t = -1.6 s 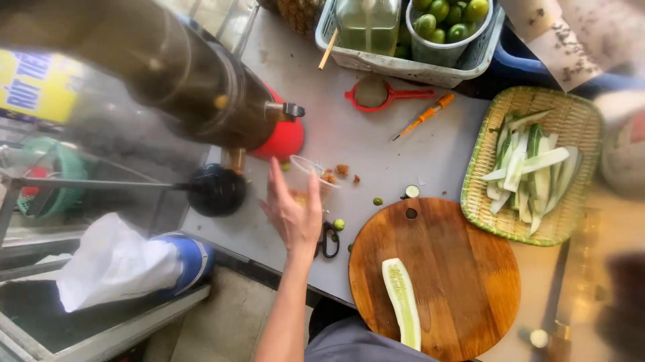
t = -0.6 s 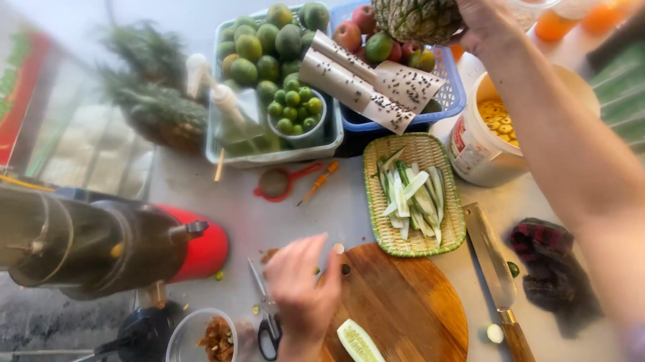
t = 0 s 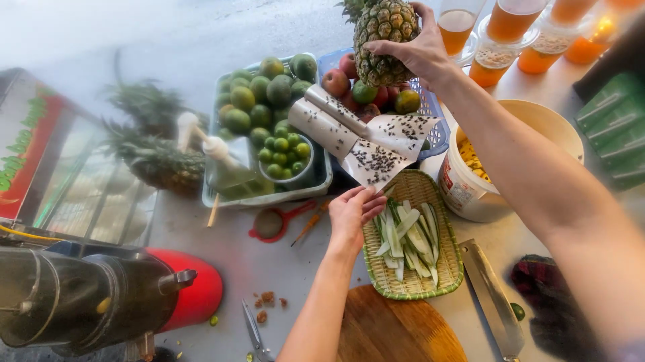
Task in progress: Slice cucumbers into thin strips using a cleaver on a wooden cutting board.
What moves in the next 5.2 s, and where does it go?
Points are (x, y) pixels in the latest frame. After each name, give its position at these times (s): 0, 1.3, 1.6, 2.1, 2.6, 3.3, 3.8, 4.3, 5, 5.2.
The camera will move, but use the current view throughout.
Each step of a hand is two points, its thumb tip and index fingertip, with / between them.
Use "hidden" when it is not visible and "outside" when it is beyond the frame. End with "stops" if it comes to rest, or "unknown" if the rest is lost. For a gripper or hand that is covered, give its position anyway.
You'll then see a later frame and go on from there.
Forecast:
small pineapple: (385, 42) (370, 37) (340, 49) (332, 67) (317, 89) (317, 89) hidden hidden hidden hidden
curled sticky fly paper: (361, 141) (361, 149) (358, 150) (347, 154) (347, 154) (347, 154) (347, 154) hidden hidden hidden
cleaver with wooden handle: (492, 302) (492, 302) (492, 302) (492, 302) (492, 302) (492, 302) (492, 302) (493, 342) outside outside
left hand: (370, 187)/(373, 187) (357, 110)/(349, 91) (335, 95)/(316, 89) (308, 154)/(295, 134) (303, 306)/(301, 283) outside outside outside/(338, 361) outside/(353, 358) outside/(353, 356)
right hand: (373, 49)/(408, 2) (356, 52)/(394, 2) (324, 70)/(355, 8) (310, 79)/(349, 25) (349, 93)/(369, 58) outside outside/(505, 355) outside outside outside

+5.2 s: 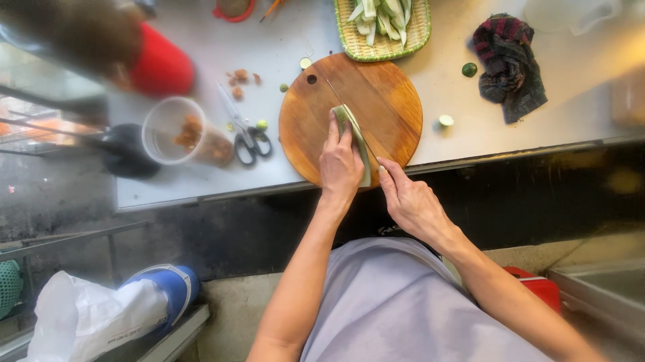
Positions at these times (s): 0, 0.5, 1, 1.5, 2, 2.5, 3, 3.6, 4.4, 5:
cucumber half: (353, 144) (355, 141) (352, 141) (352, 140) (352, 140) (349, 138) (350, 139) (350, 139) (351, 137) (332, 145)
cleaver with wooden handle: (358, 129) (362, 131) (357, 121) (351, 116) (361, 134) (360, 121) (362, 141) (356, 132) (362, 130) (336, 154)
left hand: (353, 144)/(346, 119) (353, 141)/(348, 119) (352, 141)/(345, 114) (351, 141)/(346, 118) (351, 143)/(345, 118) (350, 142)/(345, 121) (350, 145)/(344, 118) (350, 144)/(343, 120) (350, 144)/(344, 122) (333, 151)/(334, 138)
right hand: (383, 174)/(383, 158) (390, 177)/(387, 161) (384, 169)/(382, 155) (383, 160)/(379, 148) (392, 177)/(388, 162) (387, 164)/(385, 151) (395, 181)/(390, 166) (386, 171)/(383, 157) (393, 169)/(390, 154) (383, 187)/(378, 174)

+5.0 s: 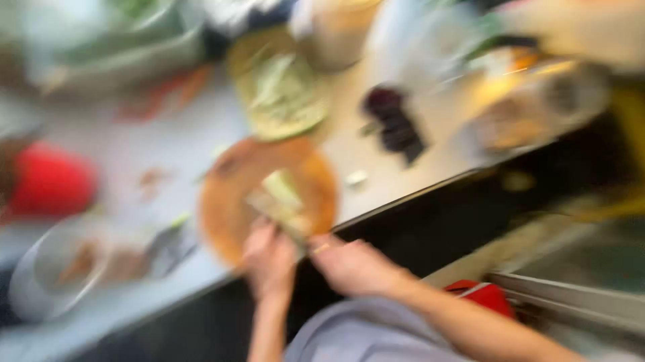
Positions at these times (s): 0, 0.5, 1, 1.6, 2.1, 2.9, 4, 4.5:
cucumber half: (279, 213) (275, 208) (289, 211) (290, 205) (286, 205) (284, 213) stops
cleaver with wooden handle: (284, 221) (287, 201) (283, 202) (280, 192) (283, 202) stops
left hand: (282, 217)/(281, 205) (268, 215)/(265, 205) (287, 218)/(278, 198) (288, 214)/(282, 196) (288, 213)/(278, 196) (285, 221)/(276, 202) (284, 219)/(275, 198) (283, 213)/(274, 195)
right hand: (331, 249)/(326, 235) (319, 238)/(314, 226) (318, 239)/(315, 224) (315, 228)/(312, 215) (318, 238)/(315, 223) (309, 234)/(307, 221) (314, 237)/(312, 225) (314, 239)/(312, 224)

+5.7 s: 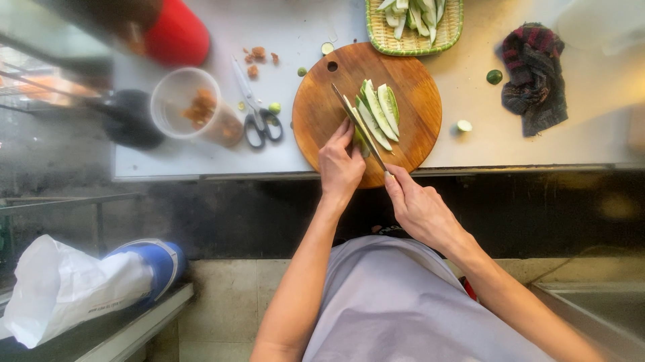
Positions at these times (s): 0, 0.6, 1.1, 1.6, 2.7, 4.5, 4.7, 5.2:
cucumber half: (360, 138) (357, 137) (361, 136) (356, 134) (355, 130) (325, 94) (357, 109) (365, 101)
cleaver with wooden handle: (364, 134) (368, 135) (369, 142) (355, 130) (352, 125) hidden (398, 126) (398, 159)
left hand: (356, 140)/(353, 117) (355, 143)/(353, 123) (355, 142)/(354, 121) (350, 142)/(344, 134) (351, 140)/(348, 136) (352, 98)/(333, 81) (362, 100)/(333, 81) (381, 105)/(370, 81)
right hand: (391, 183)/(388, 170) (391, 180)/(390, 165) (393, 189)/(391, 175) (380, 173)/(380, 160) (381, 177)/(380, 163) unknown

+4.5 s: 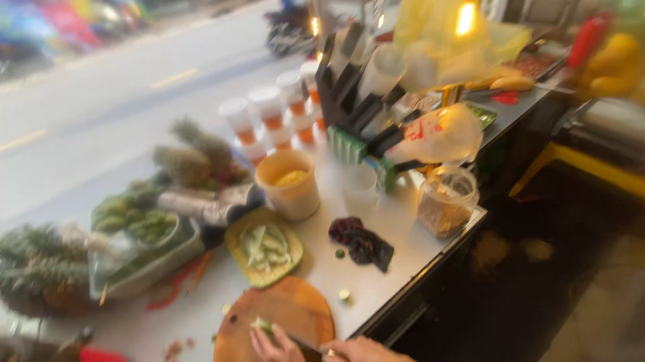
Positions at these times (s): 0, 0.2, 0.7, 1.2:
cucumber half: (266, 329) (287, 325) (287, 316) (284, 236)
cleaver with wooden handle: hidden (323, 321) (332, 346) (312, 265)
left hand: (286, 320)/(269, 316) (286, 316)/(262, 315) (300, 312)/(285, 301) (294, 237)/(282, 227)

